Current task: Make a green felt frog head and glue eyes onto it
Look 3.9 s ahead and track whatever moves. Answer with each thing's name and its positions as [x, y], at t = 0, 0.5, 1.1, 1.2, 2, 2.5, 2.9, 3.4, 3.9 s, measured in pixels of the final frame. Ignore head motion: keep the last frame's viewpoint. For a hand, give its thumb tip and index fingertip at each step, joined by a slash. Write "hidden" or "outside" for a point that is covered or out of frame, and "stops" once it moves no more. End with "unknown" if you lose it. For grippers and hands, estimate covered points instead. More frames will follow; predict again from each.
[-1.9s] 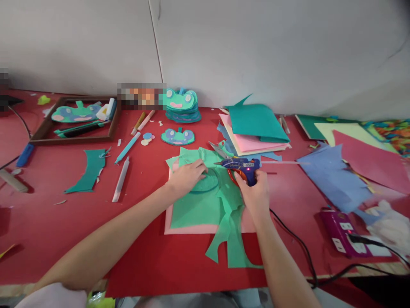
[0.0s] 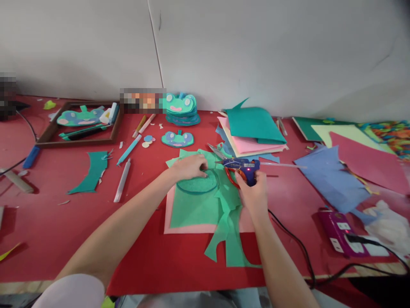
green felt frog head: [197, 181] [192, 166] [200, 175] [198, 177] [197, 169] [198, 169] [198, 172] [198, 170] [195, 173]
left hand: [208, 176]/[206, 172] [197, 155]/[191, 160] [193, 175]/[188, 157] [193, 179]/[191, 160] [183, 168]/[186, 163] [185, 171]/[185, 162] [186, 174]/[187, 164] [182, 169]/[186, 160] [183, 170]/[191, 163]

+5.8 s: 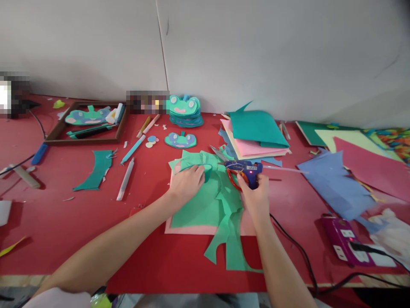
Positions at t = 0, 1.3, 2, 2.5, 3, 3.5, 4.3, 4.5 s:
blue hot glue gun: [249, 169] [245, 170] [238, 171] [232, 173] [229, 173] [229, 174] [231, 174] [234, 174]
right hand: [239, 176]/[251, 176] [236, 178]/[249, 178] [228, 183]/[245, 176] [228, 183]/[240, 176] [225, 184]/[237, 178] [229, 186]/[236, 179] [234, 185]/[236, 179] [236, 185]/[238, 180]

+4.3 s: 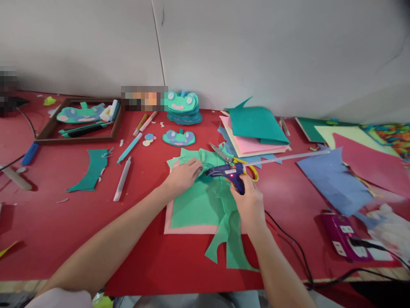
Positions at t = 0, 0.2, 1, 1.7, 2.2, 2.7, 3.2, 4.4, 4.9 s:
blue hot glue gun: [231, 172] [234, 172] [237, 171] [239, 170] [241, 169] [241, 169] [243, 168] [238, 171] [230, 171]
right hand: [234, 184]/[236, 177] [237, 184]/[238, 178] [241, 182]/[243, 177] [238, 181]/[246, 174] [232, 180]/[248, 173] [238, 179]/[247, 174] [243, 180]/[247, 174] [242, 182]/[245, 175] [232, 183]/[238, 176]

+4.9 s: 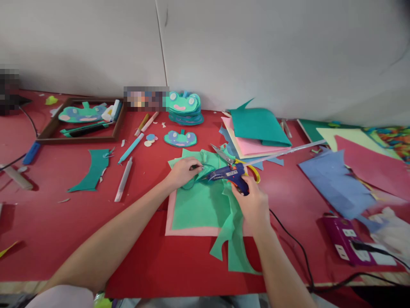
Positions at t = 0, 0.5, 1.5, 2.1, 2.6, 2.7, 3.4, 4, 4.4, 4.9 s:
blue hot glue gun: [233, 173] [228, 174] [228, 175] [234, 174] [236, 174] [236, 175] [243, 173] [244, 171] [231, 174] [228, 175]
right hand: [234, 185]/[240, 178] [223, 185]/[236, 178] [230, 187]/[235, 180] [237, 187]/[239, 180] [241, 187]/[243, 179] [242, 187]/[243, 179] [247, 185]/[250, 179] [246, 182]/[251, 176] [231, 184]/[240, 178] [228, 186]/[236, 179]

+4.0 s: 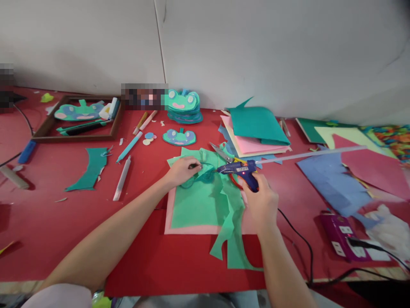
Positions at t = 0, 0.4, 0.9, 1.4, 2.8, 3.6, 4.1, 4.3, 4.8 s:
blue hot glue gun: [243, 169] [231, 172] [227, 173] [256, 167] [271, 165] [272, 166] [275, 165] [288, 161] [290, 165]
left hand: [200, 167]/[200, 170] [200, 167]/[200, 169] [200, 167]/[200, 169] [204, 174]/[203, 173] [205, 175]/[209, 173] stops
right hand: [245, 180]/[250, 175] [230, 183]/[239, 176] [227, 184]/[235, 177] [245, 177]/[260, 176] [261, 173]/[273, 174] [271, 175]/[276, 175] [274, 173]/[280, 170] [283, 171]/[294, 164] [287, 174]/[293, 169]

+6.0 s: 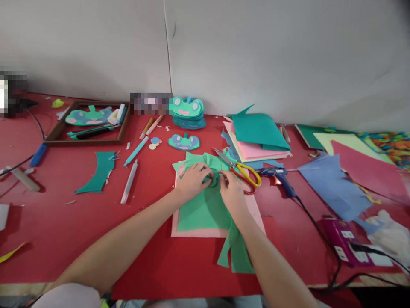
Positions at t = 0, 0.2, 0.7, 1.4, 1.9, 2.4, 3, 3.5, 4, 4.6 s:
green felt frog head: [202, 177] [202, 177] [202, 177] [204, 172] [210, 177] [209, 173] [202, 167] [208, 165] stops
left hand: [211, 180]/[212, 178] [212, 181]/[212, 178] [211, 181]/[212, 178] [207, 165]/[205, 161] [215, 168]/[211, 165] [209, 164]/[204, 162] [199, 155]/[197, 155] [202, 158]/[200, 159] [200, 157]/[200, 160] [198, 156]/[199, 161]
right hand: [224, 177]/[218, 173] [221, 176]/[219, 172] [218, 175]/[218, 173] [223, 170]/[218, 171] [217, 174]/[221, 184] [212, 177]/[214, 179] [215, 171]/[216, 172] [226, 163]/[223, 165] stops

